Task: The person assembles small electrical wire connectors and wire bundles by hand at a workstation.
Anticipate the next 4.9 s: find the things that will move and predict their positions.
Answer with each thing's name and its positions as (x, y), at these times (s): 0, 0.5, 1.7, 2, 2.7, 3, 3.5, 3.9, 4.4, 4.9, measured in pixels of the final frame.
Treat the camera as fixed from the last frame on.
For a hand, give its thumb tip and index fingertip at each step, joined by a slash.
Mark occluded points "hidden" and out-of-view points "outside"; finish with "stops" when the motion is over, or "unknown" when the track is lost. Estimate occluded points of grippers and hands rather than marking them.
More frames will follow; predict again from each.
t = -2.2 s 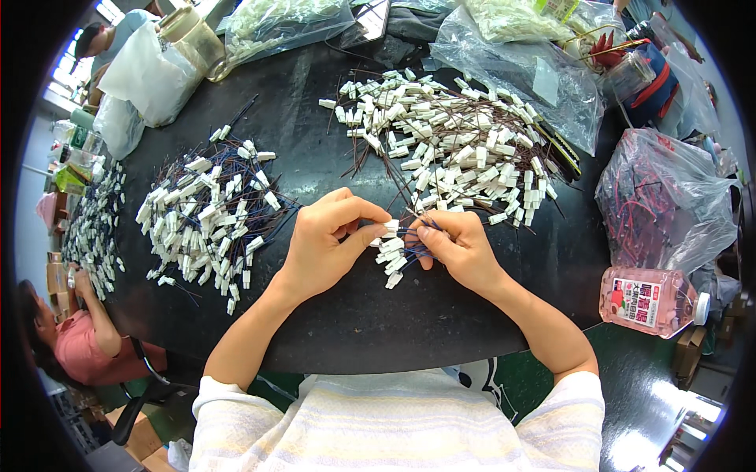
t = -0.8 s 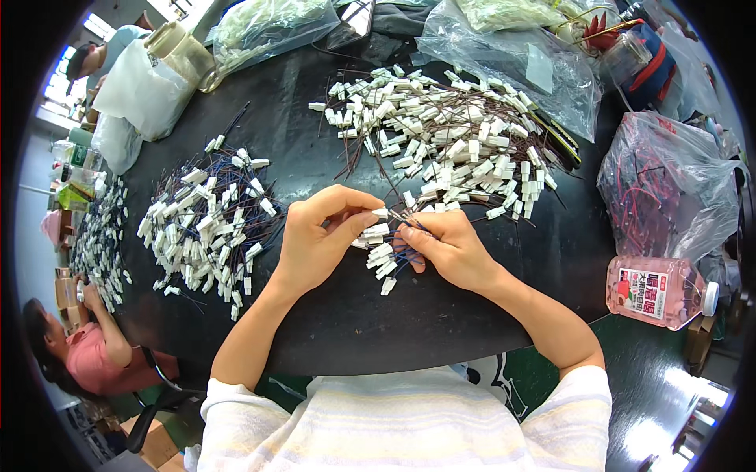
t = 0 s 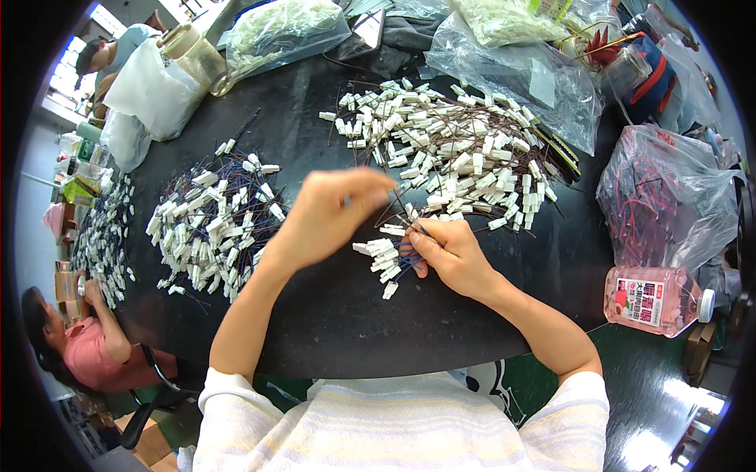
bundle of blue wires with white connectors: (389, 256) (390, 252) (391, 267) (391, 271) (391, 271) (389, 269) (392, 244) (204, 201) (295, 235) hidden
white connector with brown wire: hidden (381, 128) (388, 220) (390, 223) (398, 234) (394, 234) (404, 222) hidden hidden hidden
few thin wires with metal terminals: hidden hidden hidden hidden hidden hidden (432, 224) (447, 199) (450, 215) (438, 210)
left hand: (382, 195)/(390, 190) (377, 126)/(377, 116) (381, 216)/(377, 212) (383, 222)/(381, 218) (393, 233)/(390, 231) (397, 239)/(391, 224) (395, 231)/(390, 219) (197, 185)/(195, 174) (295, 216)/(294, 209) (292, 216)/(299, 174)
right hand: (411, 239)/(411, 251) (413, 229)/(408, 249) (407, 238)/(408, 259) (404, 240)/(409, 263) (403, 244)/(410, 261) (405, 242)/(411, 258) (424, 223)/(403, 246) (439, 207)/(425, 230) (415, 224)/(405, 227) (411, 218)/(402, 226)

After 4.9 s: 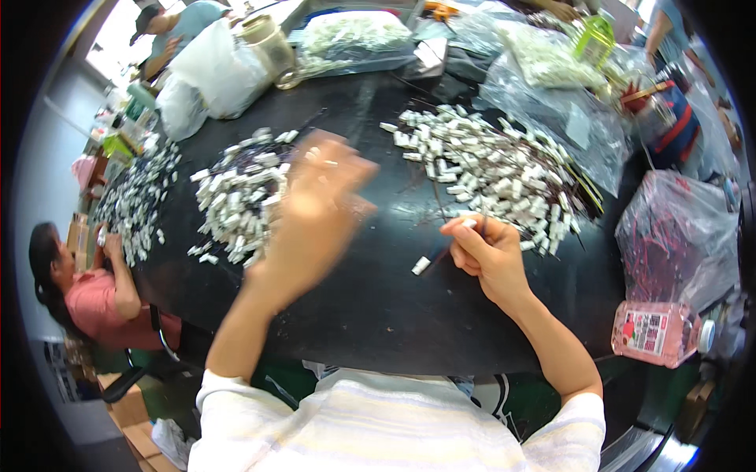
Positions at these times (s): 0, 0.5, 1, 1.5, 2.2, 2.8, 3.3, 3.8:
white connector with brown wire: (421, 265) (423, 265) (426, 264) (413, 252) (416, 256) (415, 255) (417, 261) (427, 270)
few thin wires with metal terminals: (482, 224) (508, 229) (443, 250) (440, 258) (439, 257) (435, 269) (444, 259) (455, 260)
left hand: (352, 206)/(368, 169) (411, 268)/(424, 255) (426, 261)/(430, 259) (412, 253)/(415, 248) (413, 259)/(420, 253) (412, 258)/(417, 252) (412, 263)/(421, 257) (418, 273)/(426, 267)
right hand: (458, 228)/(448, 234) (515, 197)/(497, 200) (432, 269)/(421, 227) (444, 267)/(439, 291) (442, 267)/(439, 291) (446, 276)/(448, 303) (444, 266)/(442, 285) (439, 274)/(444, 276)

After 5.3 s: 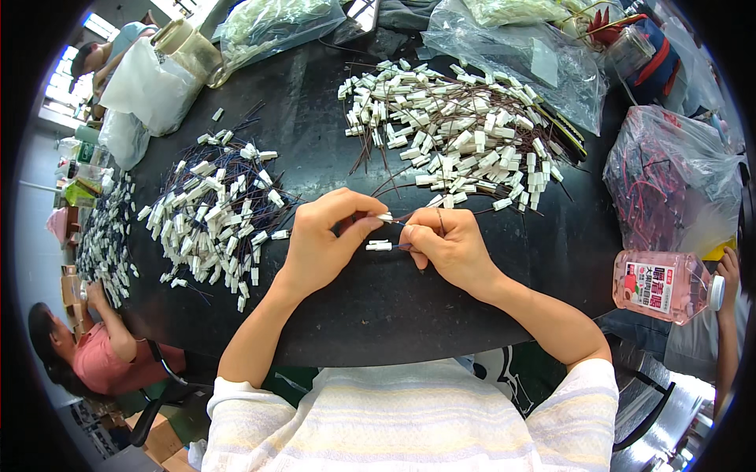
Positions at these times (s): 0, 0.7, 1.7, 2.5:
white connector with brown wire: (384, 217) (220, 196) hidden hidden
white connector with brown wire: hidden hidden (384, 203) (390, 227)
left hand: (372, 222)/(375, 210) (215, 200)/(217, 190) (381, 192)/(378, 188) (389, 208)/(377, 220)
right hand: (411, 230)/(409, 248) (416, 237)/(407, 244) (438, 210)/(433, 229) (422, 235)/(426, 248)

